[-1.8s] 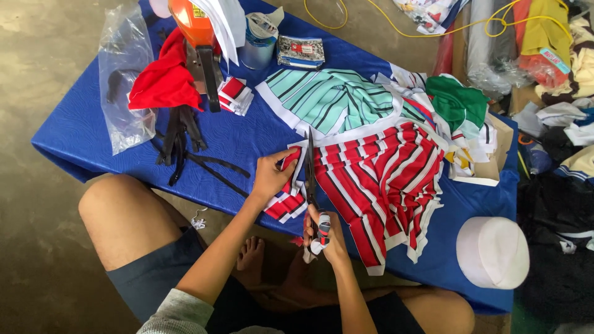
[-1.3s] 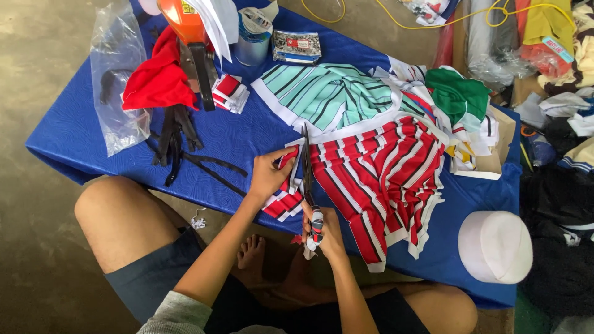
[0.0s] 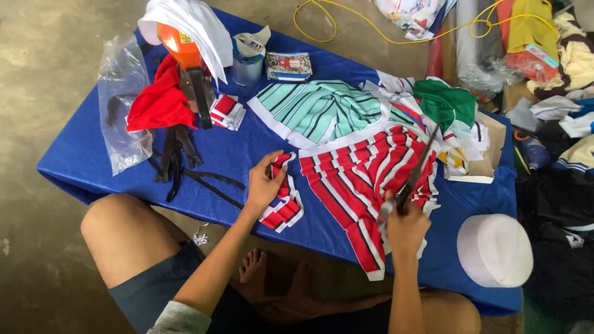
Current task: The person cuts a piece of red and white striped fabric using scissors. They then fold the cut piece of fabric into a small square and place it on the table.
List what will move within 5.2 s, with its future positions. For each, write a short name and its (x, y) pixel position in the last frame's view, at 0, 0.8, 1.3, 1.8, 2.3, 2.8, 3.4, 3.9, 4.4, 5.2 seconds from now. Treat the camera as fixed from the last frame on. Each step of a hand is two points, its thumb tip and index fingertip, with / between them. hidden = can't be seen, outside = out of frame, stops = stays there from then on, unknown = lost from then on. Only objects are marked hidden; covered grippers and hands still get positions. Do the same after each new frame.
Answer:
small cut piece of red and white striped fabric: (282, 195) (304, 194) (296, 228) (297, 213) (309, 220) (308, 225) (306, 230) (307, 230) (307, 234) (305, 235)
left hand: (287, 169)/(285, 151) (308, 203)/(314, 195) (308, 242)/(306, 221) (315, 216)/(313, 211) (320, 230)/(314, 197) (306, 222)/(312, 229) (314, 237)/(297, 217) (312, 238)/(303, 213) (310, 236)/(305, 229) (309, 237)/(301, 222)
right hand: (393, 203)/(394, 213) (313, 207)/(315, 193) (311, 241)/(309, 234) (312, 211)/(313, 207) (322, 221)/(322, 226) (317, 235)/(318, 228) (322, 235)/(316, 237) (320, 238)/(316, 245) (311, 245)/(319, 225) (307, 248)/(312, 232)

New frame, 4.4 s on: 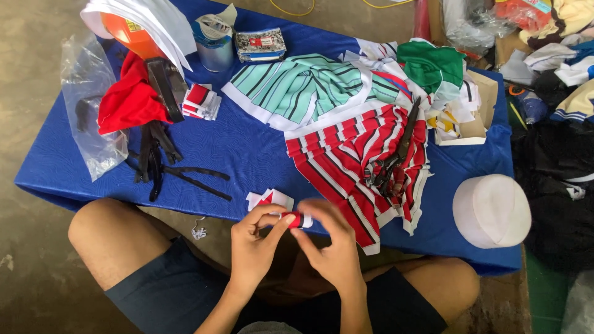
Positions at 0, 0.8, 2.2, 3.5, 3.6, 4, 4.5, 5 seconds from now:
small cut piece of red and white striped fabric: (289, 217) (286, 219) (285, 217) (294, 223) (292, 222) (286, 225) (290, 228) (290, 231)
left hand: (293, 219)/(287, 213) (292, 220)/(283, 206) (288, 217)/(285, 218) (284, 222)/(283, 211) (284, 221)/(285, 208) (280, 216)/(277, 226) (287, 227)/(296, 214) (286, 224)/(291, 219)
right hand: (294, 229)/(299, 207) (289, 232)/(293, 215) (296, 227)/(301, 205) (323, 223)/(315, 198) (318, 226)/(313, 199) (294, 230)/(294, 209) (296, 231)/(298, 211) (304, 223)/(306, 213)

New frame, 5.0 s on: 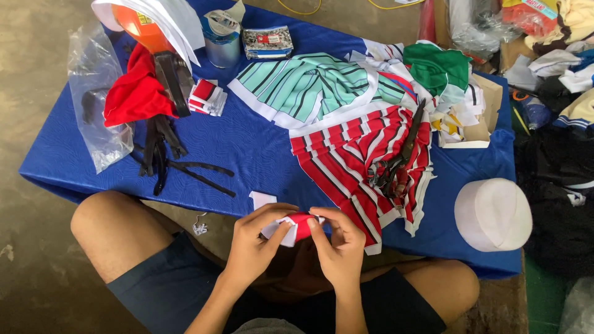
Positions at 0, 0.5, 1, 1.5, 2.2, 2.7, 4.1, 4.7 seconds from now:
small cut piece of red and white striped fabric: (295, 227) (290, 232) (285, 226) (287, 222) (289, 226) (291, 212) stops
left hand: (291, 221)/(297, 216) (284, 219)/(293, 215) (286, 221)/(298, 219) (298, 226)/(300, 209) (289, 219)/(287, 200) (290, 215)/(299, 214) (288, 214)/(295, 210) (283, 217)/(290, 212)
right hand: (309, 220)/(311, 210) (304, 224)/(303, 213) (292, 225)/(297, 206) (297, 224)/(301, 215) (298, 225)/(300, 217) (292, 227)/(299, 212) (292, 233)/(298, 210) (305, 219)/(300, 204)

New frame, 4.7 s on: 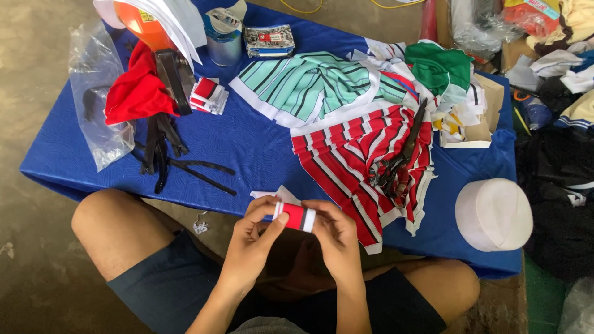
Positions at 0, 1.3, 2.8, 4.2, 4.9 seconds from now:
left hand: (285, 217)/(292, 212) (293, 214)/(298, 193) (277, 216)/(309, 211) (288, 221)/(308, 208) (289, 214)/(301, 210)
right hand: (307, 219)/(302, 204) (299, 222)/(308, 199) (295, 243)/(293, 234) (291, 241)/(290, 231) (293, 230)/(291, 220)

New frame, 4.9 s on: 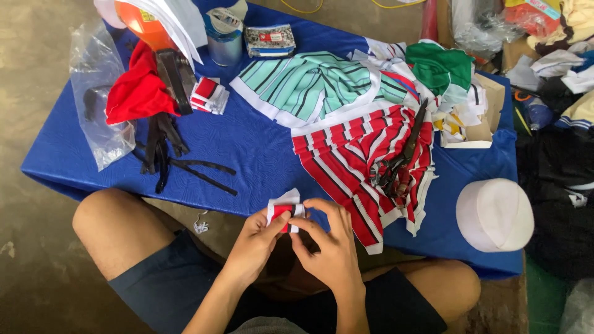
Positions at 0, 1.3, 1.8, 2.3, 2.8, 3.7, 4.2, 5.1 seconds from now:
left hand: (289, 213)/(302, 209) (282, 207)/(297, 190) (285, 208)/(302, 197) (280, 203)/(298, 191) (297, 224)/(314, 220) (273, 203)/(289, 202) (272, 197)/(292, 187) (287, 205)/(297, 203)
right hand: (293, 230)/(292, 220) (292, 236)/(289, 230) (284, 233)/(292, 220) (283, 237)/(286, 232) (289, 231)/(301, 189) (285, 223)/(277, 215) (285, 233)/(282, 225) (296, 203)/(290, 204)

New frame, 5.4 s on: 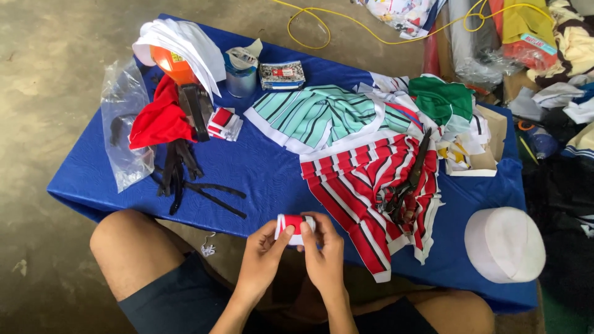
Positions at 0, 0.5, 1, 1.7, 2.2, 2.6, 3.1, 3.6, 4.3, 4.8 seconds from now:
small cut piece of red and white striped fabric: (295, 228) (289, 214) (265, 155) (230, 122) stops
left hand: (291, 227)/(300, 229) (287, 211)/(295, 217) (261, 180)/(263, 180) (268, 184)/(270, 185) (242, 126)/(230, 107) (245, 120)/(227, 108) (245, 126)/(233, 112) (276, 150)/(260, 124) (322, 173)/(311, 160) (304, 160)/(303, 154)
right hand: (304, 224)/(301, 218) (304, 203)/(298, 222) (268, 148)/(271, 157) (267, 149)/(270, 154) (292, 189)/(291, 191) (292, 188)/(290, 192) (291, 188)/(291, 192) (294, 187)/(293, 191) (393, 206)/(402, 210) (405, 201)/(402, 208)

